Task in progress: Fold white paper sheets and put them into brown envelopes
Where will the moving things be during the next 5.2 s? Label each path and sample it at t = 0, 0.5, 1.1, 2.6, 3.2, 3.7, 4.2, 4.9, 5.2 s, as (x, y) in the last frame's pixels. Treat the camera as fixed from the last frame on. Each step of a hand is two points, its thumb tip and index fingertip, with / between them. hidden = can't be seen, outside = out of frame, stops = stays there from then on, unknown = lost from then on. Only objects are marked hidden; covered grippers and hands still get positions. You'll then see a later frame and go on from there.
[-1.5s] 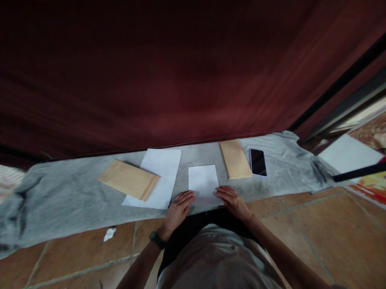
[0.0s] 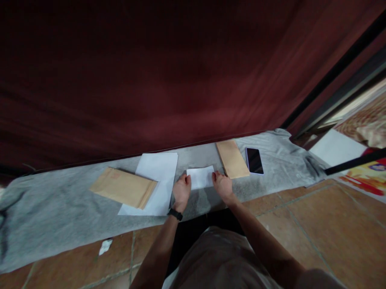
folded white paper sheet: (201, 177) (201, 178) (199, 176) (203, 175) (203, 176) (196, 171) (202, 179) stops
left hand: (188, 177)/(187, 179) (189, 177)/(186, 178) (189, 177)/(186, 177) (204, 184)/(196, 172) (203, 184)/(196, 173) (195, 177)/(197, 173) (190, 184)/(184, 177) (202, 186)/(199, 176) (198, 186)/(193, 175)
right hand: (214, 175)/(216, 176) (213, 175)/(216, 174) (202, 185)/(202, 174) (211, 183)/(215, 173) (214, 178)/(212, 176) (213, 174)/(211, 171) (214, 181)/(213, 174) (205, 187)/(203, 176) (203, 187)/(203, 175)

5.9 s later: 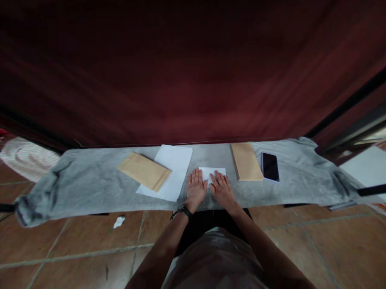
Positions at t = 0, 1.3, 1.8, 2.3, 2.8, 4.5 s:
brown envelope: (144, 171) (141, 169) (189, 176) (193, 189) (198, 193) (205, 202)
left hand: (205, 182)/(200, 171) (156, 179)/(156, 176) (206, 196)/(207, 187) (203, 208)/(208, 181) (206, 210)/(209, 181) (200, 212)/(210, 193)
right hand: (211, 186)/(210, 176) (213, 186)/(211, 176) (205, 184)/(202, 184) (215, 195)/(210, 192) (218, 193)/(215, 192) (224, 205)/(217, 202)

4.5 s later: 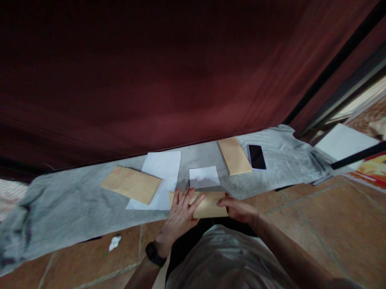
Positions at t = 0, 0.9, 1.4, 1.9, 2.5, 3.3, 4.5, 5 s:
folded white paper sheet: (204, 177) (204, 177) (204, 177) (204, 177) (205, 175) (204, 175) (216, 178) (215, 181)
brown envelope: (200, 205) (211, 229) (207, 217) (197, 209) (174, 190) stops
left hand: (197, 216)/(203, 195) (208, 241)/(219, 225) (194, 228)/(201, 206) (181, 216)/(192, 198) (171, 202)/(168, 180) (183, 199)/(181, 176) (182, 197)/(176, 176) (184, 196)/(175, 176)

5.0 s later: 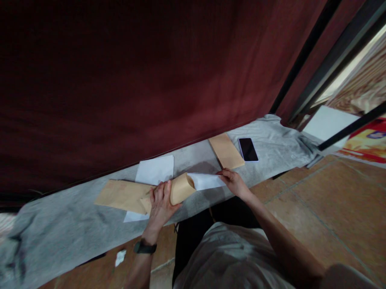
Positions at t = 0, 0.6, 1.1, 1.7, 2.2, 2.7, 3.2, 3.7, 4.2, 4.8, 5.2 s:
folded white paper sheet: (206, 181) (209, 181) (206, 175) (205, 180) (207, 181) (210, 181) (214, 178) (211, 179) hidden hidden hidden
brown envelope: (170, 193) (171, 194) (176, 188) (185, 185) (188, 185) (190, 184) (190, 175) (187, 178) (188, 178) (195, 171) (194, 172)
left hand: (180, 200)/(168, 182) (179, 200)/(172, 182) (185, 196)/(175, 178) (195, 193)/(186, 179) (197, 194)/(188, 177) (197, 194)/(192, 175) (191, 191)/(192, 190) (197, 190)/(195, 188) (192, 188)/(190, 188) (200, 190)/(185, 180) (197, 192)/(190, 181)
right hand: (220, 177)/(215, 179) (220, 176)/(221, 181) (216, 174)/(220, 181) (209, 185)/(207, 188) (213, 182)/(208, 182) (212, 181)/(211, 182) (210, 179)/(211, 179) (205, 181)/(207, 181) (205, 184)/(204, 184) (204, 183)/(205, 182) (209, 188)/(208, 190)

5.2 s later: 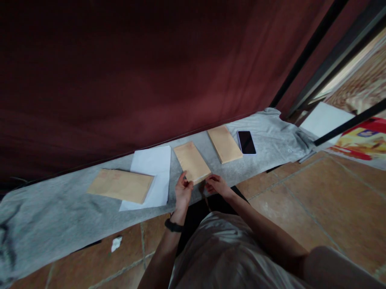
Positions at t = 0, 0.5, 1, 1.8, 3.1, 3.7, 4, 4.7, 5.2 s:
left hand: (194, 183)/(188, 172) (191, 183)/(187, 176) (197, 155)/(195, 148) (201, 171)/(202, 163) (201, 191)/(204, 179) (201, 190)/(204, 179) (200, 190)/(202, 182) (195, 189)/(196, 182) (193, 186)/(197, 179)
right hand: (206, 179)/(205, 181) (205, 181)/(199, 176) (203, 182)/(198, 176) (206, 180)/(200, 176) (191, 160)/(187, 153) (192, 169)/(186, 162) (198, 180)/(191, 173) (207, 180)/(204, 180) (206, 178)/(202, 176)

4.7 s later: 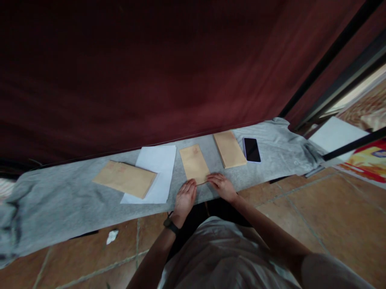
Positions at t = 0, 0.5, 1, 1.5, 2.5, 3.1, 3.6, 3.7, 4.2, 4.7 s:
brown envelope: (194, 165) (194, 164) (194, 164) (194, 162) (195, 163) (195, 164) (194, 162) (195, 159) (201, 159) (199, 161)
left hand: (196, 190)/(198, 184) (195, 187)/(199, 180) (197, 191)/(199, 182) (207, 176)/(206, 166) (202, 186)/(203, 174) (194, 187)/(191, 177) (199, 177)/(191, 166) (200, 174)/(192, 165) (207, 178)/(200, 170) (201, 178)/(196, 172)
right hand: (209, 183)/(205, 182) (208, 180)/(204, 178) (204, 193)/(200, 183) (204, 193)/(201, 185) (202, 193)/(199, 182) (203, 191)/(200, 183) (205, 185)/(201, 177) (208, 180)/(203, 173) (208, 177)/(207, 181) (208, 179)/(208, 181)

